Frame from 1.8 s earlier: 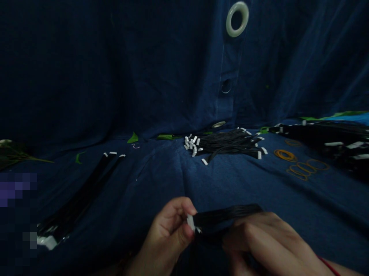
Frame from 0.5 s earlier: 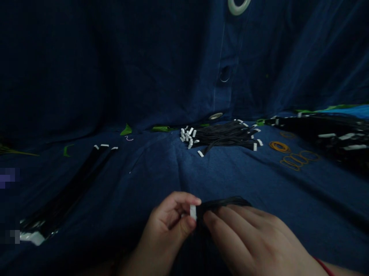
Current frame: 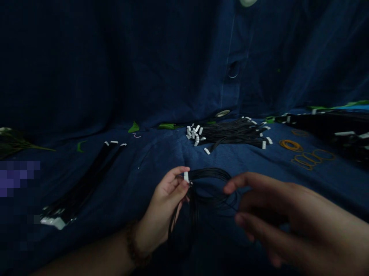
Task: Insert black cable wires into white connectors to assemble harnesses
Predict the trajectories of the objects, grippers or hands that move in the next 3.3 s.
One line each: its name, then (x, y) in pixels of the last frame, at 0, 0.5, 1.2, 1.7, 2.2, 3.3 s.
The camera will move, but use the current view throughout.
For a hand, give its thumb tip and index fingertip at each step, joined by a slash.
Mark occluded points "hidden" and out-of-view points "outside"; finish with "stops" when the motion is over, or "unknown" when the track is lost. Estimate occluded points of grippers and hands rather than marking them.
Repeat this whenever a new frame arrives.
black wire harness with white connectors: (212, 182) (211, 187) (208, 183) (209, 180) (215, 187) (225, 198)
left hand: (191, 184)/(187, 170) (190, 182)/(186, 170) (189, 182)/(184, 171) (189, 182)/(183, 170) (190, 190)/(189, 181) (200, 208)/(201, 200)

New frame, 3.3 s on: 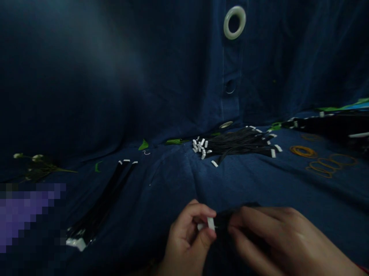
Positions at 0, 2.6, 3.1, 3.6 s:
black wire harness with white connectors: (235, 214) (216, 192) (214, 197) (230, 211)
left hand: (212, 226)/(212, 217) (192, 192)/(190, 183) (195, 197)/(191, 187) (204, 214)/(201, 205)

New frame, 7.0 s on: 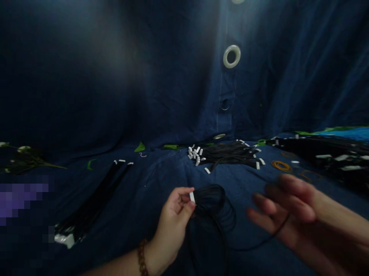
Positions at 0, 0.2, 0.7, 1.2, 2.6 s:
black wire harness with white connectors: (213, 201) (214, 201) (231, 215) (232, 215) (221, 213)
left hand: (194, 199)/(192, 191) (199, 208)/(196, 199) (206, 232)/(206, 224) (208, 233)/(209, 221) (206, 215)/(207, 204)
right hand: (295, 192)/(279, 204) (216, 219)/(217, 215) (235, 225)/(225, 236) (239, 226)/(229, 241) (226, 241)/(213, 191)

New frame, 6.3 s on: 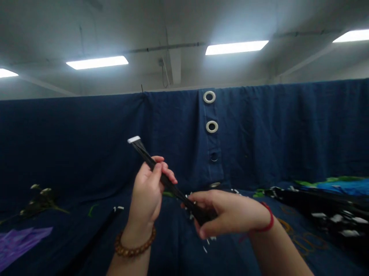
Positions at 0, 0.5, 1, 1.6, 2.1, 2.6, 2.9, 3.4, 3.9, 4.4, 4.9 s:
black wire harness with wide white connector: (171, 186) (135, 178) (137, 176) (156, 186) (180, 198) (178, 196) (183, 193) (182, 194) (180, 192) (177, 198) (180, 201)
left hand: (162, 162)/(160, 159) (126, 163)/(121, 160) (128, 163)/(123, 160) (168, 171)/(166, 168) (185, 177)/(184, 175) (187, 179)/(184, 178) (184, 173)/(186, 180) (179, 175)/(179, 178) (177, 172)/(176, 177) (184, 177)/(182, 180) (180, 173)/(180, 177)
right hand: (196, 233)/(184, 209) (191, 203)/(187, 202) (191, 184)/(191, 187) (221, 169)/(214, 165) (192, 189)/(185, 184) (192, 181)/(187, 183) (185, 185)/(182, 186) (190, 178)/(188, 182) (189, 181)/(187, 189) (191, 182)/(189, 180) (198, 217)/(194, 219)

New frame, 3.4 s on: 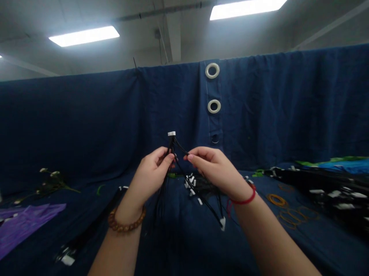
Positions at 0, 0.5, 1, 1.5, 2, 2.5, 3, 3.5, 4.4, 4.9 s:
black wire harness with wide white connector: (180, 173) (178, 171) (176, 178) (178, 180) (173, 178) (163, 180) (159, 180) (177, 187) (175, 185) (175, 176)
left hand: (176, 155)/(177, 158) (174, 152)/(174, 157) (181, 157)/(180, 160) (177, 152)/(177, 157) (173, 152)/(173, 157) (159, 145)/(160, 151) (153, 142)/(152, 148) (171, 152)/(171, 157) (174, 158)/(161, 163) (165, 156)/(160, 164)
right hand: (187, 157)/(186, 162) (187, 161)/(185, 168) (189, 162)/(187, 160) (195, 194)/(192, 196) (177, 167)/(174, 170) (178, 170)/(178, 167) (163, 197)/(164, 186) (180, 177)/(176, 172) (178, 199)/(162, 186) (174, 175)/(175, 180)

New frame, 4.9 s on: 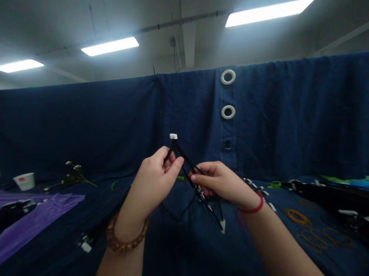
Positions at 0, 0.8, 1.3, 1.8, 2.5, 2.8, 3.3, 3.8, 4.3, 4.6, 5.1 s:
black wire harness with wide white connector: (191, 178) (214, 150) (206, 169) (202, 168) (198, 163) (200, 173) (200, 175) (223, 170) (237, 176) (216, 186) (209, 199)
left hand: (183, 158)/(177, 165) (159, 157)/(159, 161) (207, 168)/(213, 167) (201, 162)/(203, 155) (192, 151)/(194, 151) (212, 165)/(209, 154) (209, 167)/(203, 147) (208, 189)/(200, 161) (217, 217)/(230, 230) (202, 168)/(207, 171) (200, 169)/(208, 168)
right hand: (190, 177)/(190, 181) (229, 151)/(224, 148) (205, 167)/(202, 167) (197, 164)/(200, 177) (206, 160)/(199, 165) (191, 193)/(191, 183) (192, 185)/(191, 186) (218, 149)/(214, 151) (222, 145)/(215, 153) (199, 157)/(191, 164) (186, 193)/(187, 195)

